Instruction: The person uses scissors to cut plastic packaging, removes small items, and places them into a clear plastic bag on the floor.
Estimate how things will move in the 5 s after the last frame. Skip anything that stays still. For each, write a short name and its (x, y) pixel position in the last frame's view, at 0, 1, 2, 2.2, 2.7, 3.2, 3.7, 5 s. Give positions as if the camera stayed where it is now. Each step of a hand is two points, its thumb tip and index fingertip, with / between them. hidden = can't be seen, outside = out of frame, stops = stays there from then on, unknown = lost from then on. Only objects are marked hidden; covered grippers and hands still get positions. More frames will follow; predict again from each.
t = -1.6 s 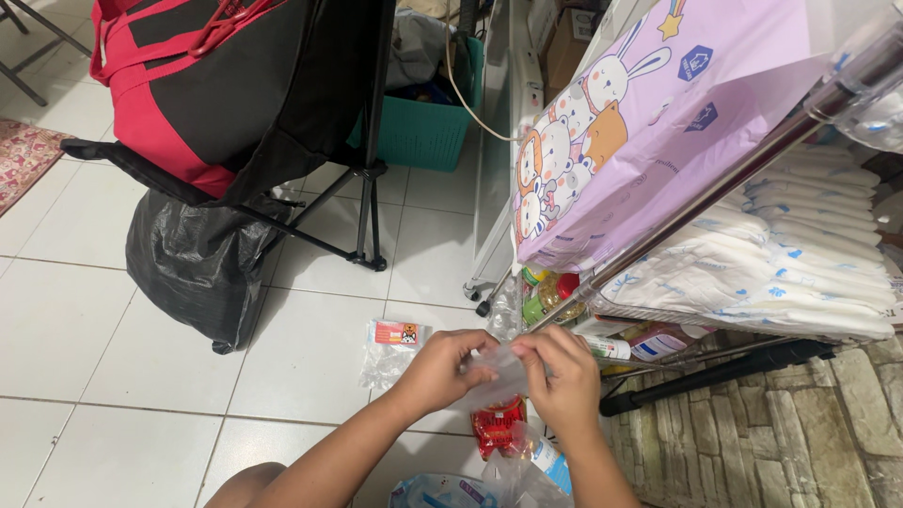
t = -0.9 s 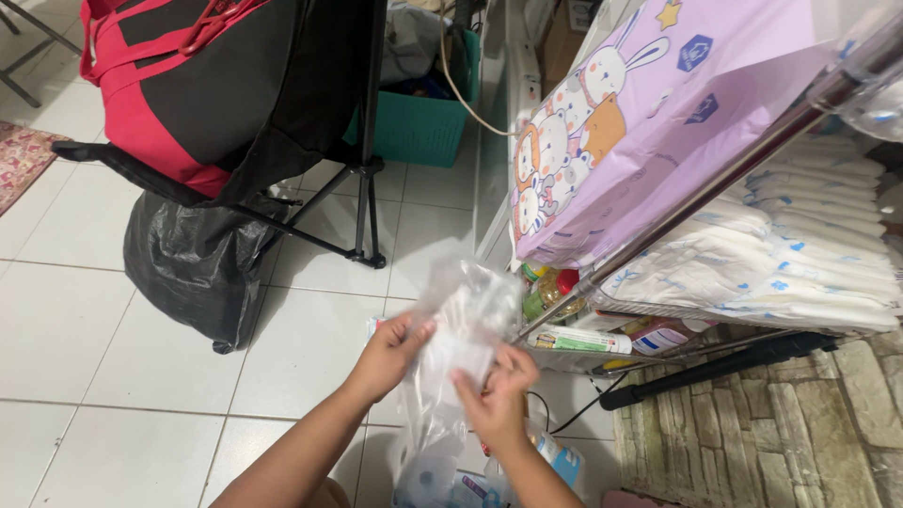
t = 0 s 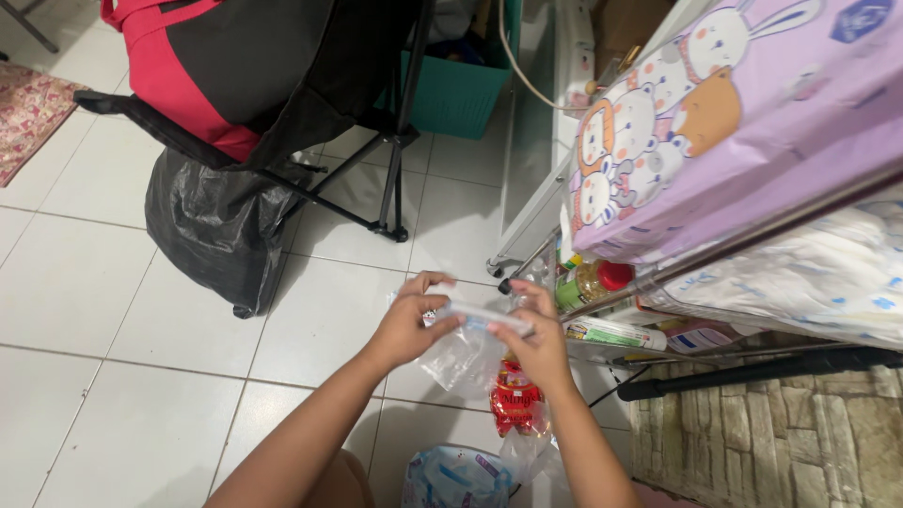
clear plastic bag with blue dog label: (468, 327) (391, 272) (500, 333) (519, 355) (532, 419) stops
light blue printed plastic package: (459, 478) (459, 478) (450, 497) (449, 506) (443, 466) (481, 346) (450, 332) (522, 338)
left hand: (455, 324)/(450, 312) (408, 340)/(406, 311) (471, 353)/(463, 327) (471, 336)/(467, 319) (458, 298)/(448, 285) (449, 311)/(455, 294) (411, 293)/(413, 284) (461, 341)/(479, 302)
right hand: (497, 329)/(499, 316) (418, 350)/(417, 314) (459, 473)/(453, 436) (454, 480)/(447, 447) (456, 443)/(457, 420) (522, 332)/(520, 321) (497, 390)/(521, 343) (591, 341)/(593, 336)

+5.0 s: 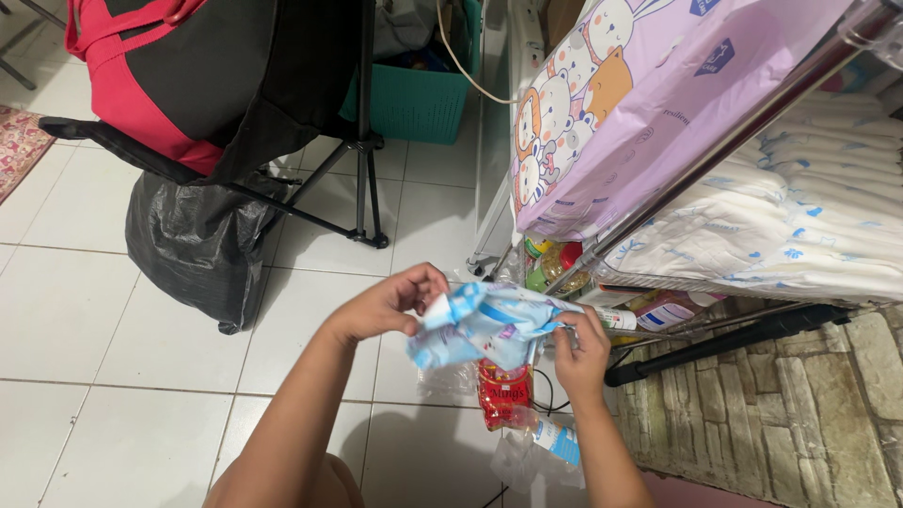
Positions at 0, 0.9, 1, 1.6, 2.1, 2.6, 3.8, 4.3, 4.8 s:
light blue printed plastic package: (487, 326) (503, 347) (504, 348) (488, 323) (477, 375) (501, 411) (474, 331) (473, 322) (474, 312)
left hand: (427, 333)/(443, 294) (461, 340)/(456, 332) (457, 337)/(447, 330) (407, 268)/(402, 266) (478, 324)/(476, 300) (484, 352)/(494, 326) (407, 292)/(419, 285) (431, 281)/(398, 245) (447, 280)/(449, 276)
right hand: (558, 327)/(559, 322) (569, 322)/(573, 318) (568, 321)/(573, 317) (583, 330)/(586, 331) (505, 355)/(503, 338) (513, 340)/(501, 330) (463, 366)/(480, 333) (503, 338)/(498, 330) (489, 341)/(499, 322)

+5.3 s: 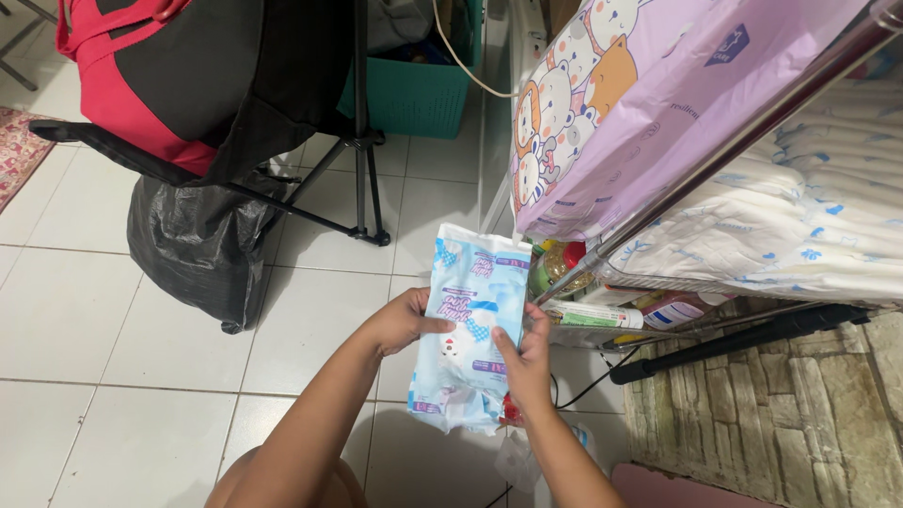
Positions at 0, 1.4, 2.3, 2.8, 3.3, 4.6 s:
clear plastic bag with blue dog label: hidden (447, 320) (445, 308) (460, 325) (445, 373) (445, 373)
light blue printed plastic package: (470, 332) (366, 312) (426, 354) (445, 386) stops
clear plastic bag with blue dog label: (528, 457) (528, 457) (528, 457) (535, 421) (583, 386) (488, 363)
left hand: (453, 329)/(466, 307) (365, 326)/(339, 312) (423, 337)/(422, 336) (442, 363)/(411, 330) (491, 345)/(488, 325) (364, 251)/(357, 263)
right hand: (495, 328)/(522, 301) (451, 380)/(458, 336) (449, 361)/(444, 332) (520, 448)/(524, 401) (558, 370)/(550, 351) (534, 391)/(534, 389)

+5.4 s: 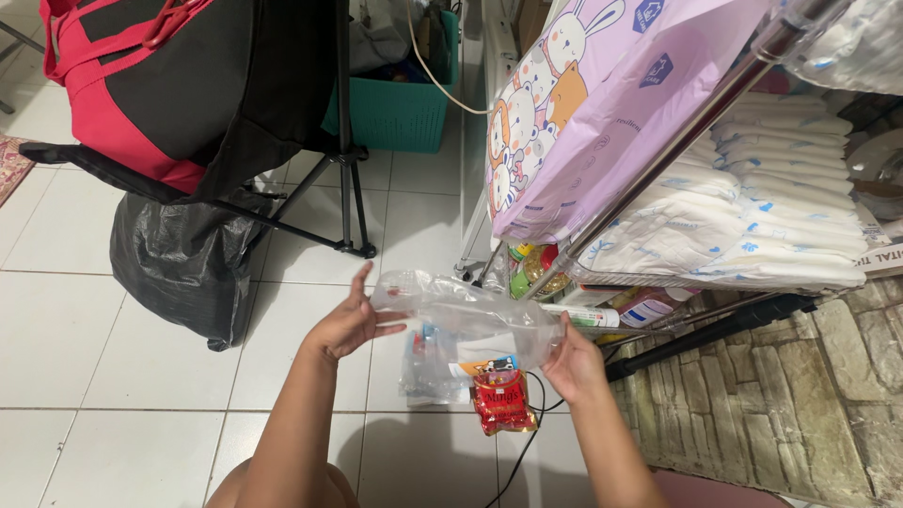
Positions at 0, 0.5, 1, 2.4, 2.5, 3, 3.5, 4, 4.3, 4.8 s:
clear plastic bag with blue dog label: (468, 330) (450, 304) (436, 330) (472, 365) (475, 367) (489, 345) (464, 315) (467, 315) (472, 332) (445, 363)
left hand: (365, 303)/(370, 262) (417, 302)/(378, 228) (412, 297)/(417, 263) (462, 343)/(454, 323) (462, 360)/(463, 307) (474, 349)/(479, 309) (447, 304)/(428, 266) (456, 330)/(427, 267) (460, 359)/(467, 327) (421, 317)/(442, 302)
right hand: (568, 319)/(553, 313) (519, 341)/(504, 340) (482, 372)/(489, 342) (514, 370)/(539, 312) (519, 362)/(531, 325) (501, 351)/(512, 317) (508, 347)/(498, 322) (497, 335)/(483, 331) (493, 331)/(489, 319) (496, 359)/(464, 349)

